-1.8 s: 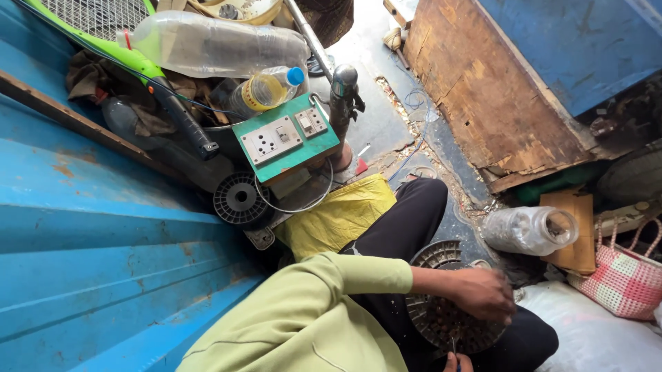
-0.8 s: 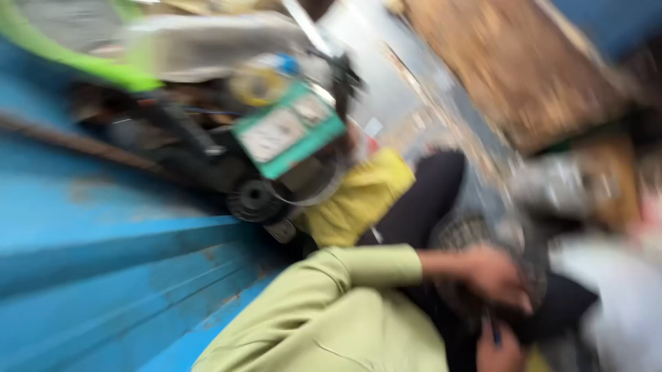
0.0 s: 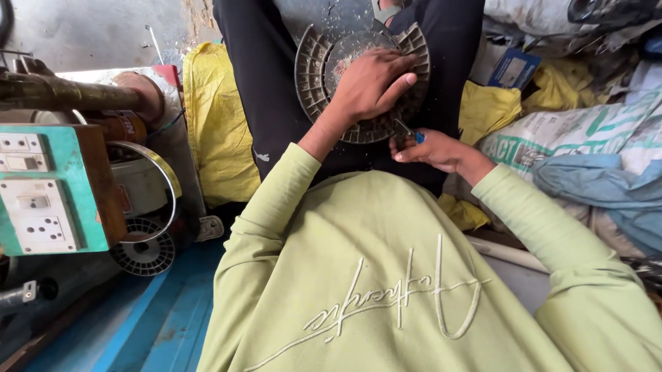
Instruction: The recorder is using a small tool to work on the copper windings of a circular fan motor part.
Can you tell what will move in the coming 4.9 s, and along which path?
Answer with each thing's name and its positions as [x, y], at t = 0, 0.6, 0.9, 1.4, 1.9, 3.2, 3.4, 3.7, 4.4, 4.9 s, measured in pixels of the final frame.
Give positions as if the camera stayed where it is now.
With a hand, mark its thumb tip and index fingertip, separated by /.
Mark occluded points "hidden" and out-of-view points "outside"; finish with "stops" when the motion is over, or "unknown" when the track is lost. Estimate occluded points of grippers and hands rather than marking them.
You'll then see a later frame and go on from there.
small blue-handled cutter: [411, 133] [405, 141] [403, 143] [396, 149] [401, 146] [400, 142] [398, 142] [394, 143] [402, 141] [400, 137]
left hand: [412, 79]/[414, 55] [412, 84]/[411, 59] [414, 89]/[412, 63] [411, 100]/[410, 70] [409, 91]/[409, 66] [409, 90]/[411, 64] [409, 90]/[410, 64] [407, 94]/[409, 67] [409, 82]/[409, 59] [409, 87]/[405, 58]
right hand: [399, 159]/[391, 148] [397, 161]/[390, 150] [387, 167]/[387, 154] [372, 157]/[393, 159] [395, 149]/[406, 156] [390, 161]/[380, 153] [385, 165]/[379, 160] [377, 159]/[380, 159] [393, 142]/[402, 147] [393, 140]/[386, 135]

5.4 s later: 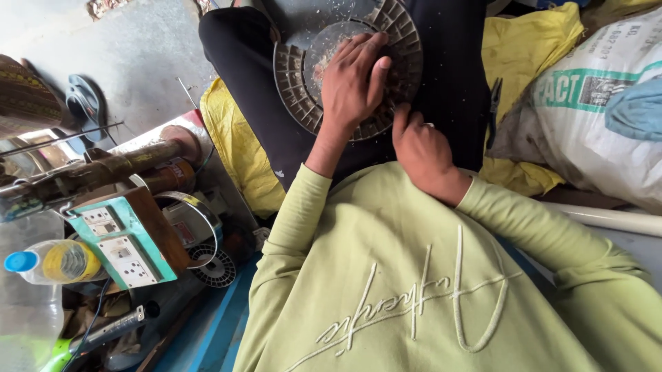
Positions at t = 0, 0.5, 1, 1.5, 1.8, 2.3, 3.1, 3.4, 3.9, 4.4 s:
circular fan motor part with copper windings: [349, 65] [351, 66] [351, 64] [344, 76] [342, 69] [338, 70] [336, 72] [339, 72] [343, 71] [348, 74]
small blue-handled cutter: [413, 117] [412, 124] [412, 125] [412, 115] [404, 105] [413, 102] [430, 96] [442, 92] [433, 95] [434, 111]
left hand: [386, 58]/[381, 33] [380, 57]/[378, 32] [373, 58]/[367, 29] [388, 71]/[387, 35] [385, 62]/[382, 26] [378, 61]/[367, 28] [378, 62]/[373, 30] [381, 56]/[373, 28] [384, 55]/[378, 27] [392, 64]/[383, 36]
right hand: [408, 126]/[411, 107] [418, 141]/[402, 111] [414, 134]/[406, 116] [415, 119]/[405, 108] [408, 116]/[401, 103] [408, 104]/[415, 106] [414, 108]/[424, 89] [437, 120]/[427, 93] [426, 117]/[423, 105] [415, 139]/[430, 124]

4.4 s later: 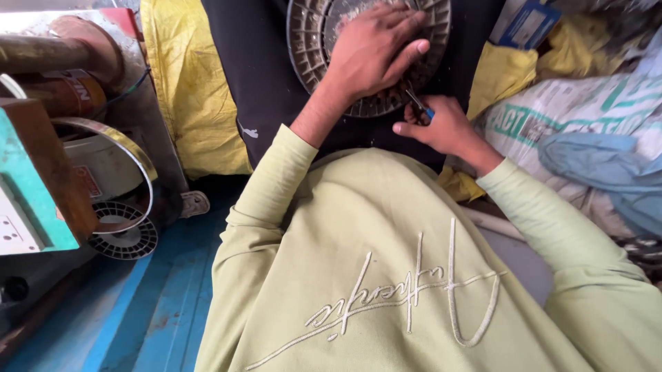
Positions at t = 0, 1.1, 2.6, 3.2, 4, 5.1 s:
circular fan motor part with copper windings: [369, 37] [369, 34] [375, 34] [377, 35] [386, 33] [377, 39]
small blue-handled cutter: [422, 106] [420, 106] [404, 114] [412, 97] [421, 107] [428, 99]
left hand: [424, 45]/[420, 11] [419, 51]/[419, 16] [414, 47]/[416, 19] [415, 47]/[414, 11] [415, 39]/[420, 12] [409, 41]/[408, 11]
right hand: [397, 129]/[413, 118] [411, 114]/[416, 127] [387, 112]/[402, 124] [410, 97]/[417, 103] [408, 105]/[420, 110] [418, 99]/[419, 109]

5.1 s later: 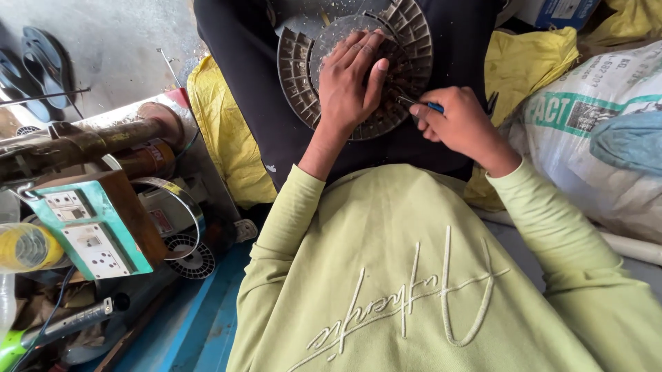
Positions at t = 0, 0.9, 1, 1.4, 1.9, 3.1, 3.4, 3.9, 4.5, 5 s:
circular fan motor part with copper windings: [355, 64] [358, 60] [357, 62] [352, 63] [351, 70] [340, 69] [340, 70] [342, 68] [347, 70] [352, 70]
small blue-handled cutter: [423, 105] [419, 116] [421, 115] [428, 104] [421, 114] [409, 100] [402, 112] [421, 112] [419, 123] [409, 132]
left hand: [384, 58]/[378, 32] [374, 56]/[373, 30] [374, 57]/[372, 31] [375, 57]/[372, 31] [389, 50]/[390, 19] [380, 55]/[386, 17] [383, 58]/[386, 20] [382, 53]/[386, 29] [389, 59]/[392, 37] [390, 67]/[393, 41]
right hand: [411, 108]/[418, 116] [418, 125]/[410, 105] [421, 121]/[413, 101] [437, 109]/[428, 100] [426, 118]/[418, 105] [416, 102]/[427, 98] [400, 114]/[408, 111] [419, 130]/[405, 120] [408, 153]/[397, 140] [381, 137]/[404, 144]

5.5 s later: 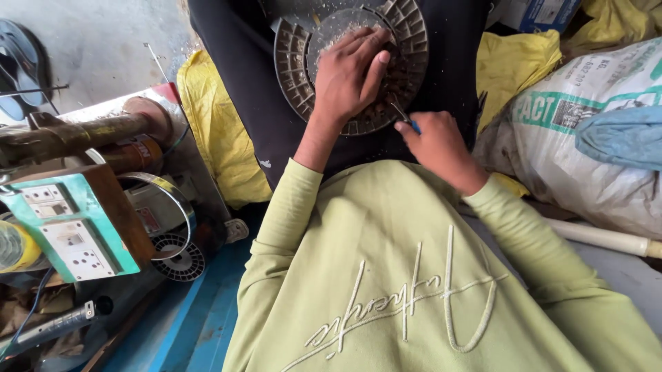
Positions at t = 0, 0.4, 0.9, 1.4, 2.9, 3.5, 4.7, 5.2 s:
circular fan motor part with copper windings: [352, 60] [352, 56] [348, 56] [351, 55] [347, 63] [342, 70] [332, 63] [338, 63]
small blue-handled cutter: [408, 120] [414, 102] [405, 117] [400, 123] [413, 122] [402, 111] [409, 115] [406, 121]
left hand: [386, 53]/[384, 29] [389, 59]/[385, 25] [381, 55]/[384, 27] [383, 57]/[386, 29] [359, 50]/[360, 27] [366, 52]/[387, 29] [380, 57]/[387, 40] [386, 61]/[392, 42]
right hand: [397, 125]/[411, 135] [403, 106]/[418, 99] [397, 137]/[385, 131] [370, 136]/[400, 141] [411, 128]/[407, 116] [408, 121]/[404, 109] [395, 138]/[397, 120] [389, 149]/[393, 135]

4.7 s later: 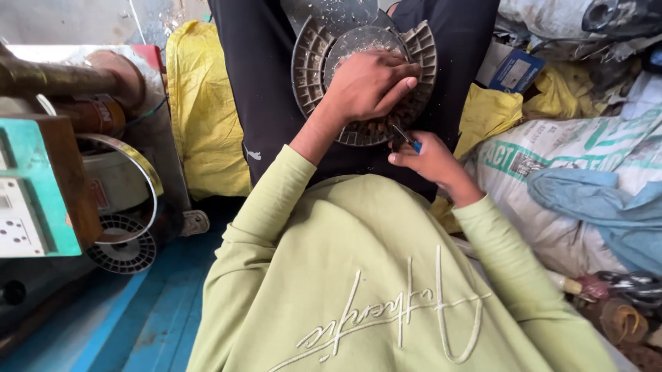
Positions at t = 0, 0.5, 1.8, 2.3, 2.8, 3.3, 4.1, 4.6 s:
circular fan motor part with copper windings: [364, 75] [370, 77] [373, 74] [374, 70] [377, 71] [374, 74] [379, 72] [380, 75]
small blue-handled cutter: [409, 139] [404, 144] [410, 135] [402, 147] [399, 145] [403, 135] [398, 149] [395, 151]
right hand: [393, 157]/[396, 142] [384, 166]/[389, 155] [401, 140]/[409, 153] [381, 160]/[390, 157] [377, 146]/[394, 160] [404, 143]/[408, 149] [388, 149]/[385, 158] [385, 156]/[387, 175]

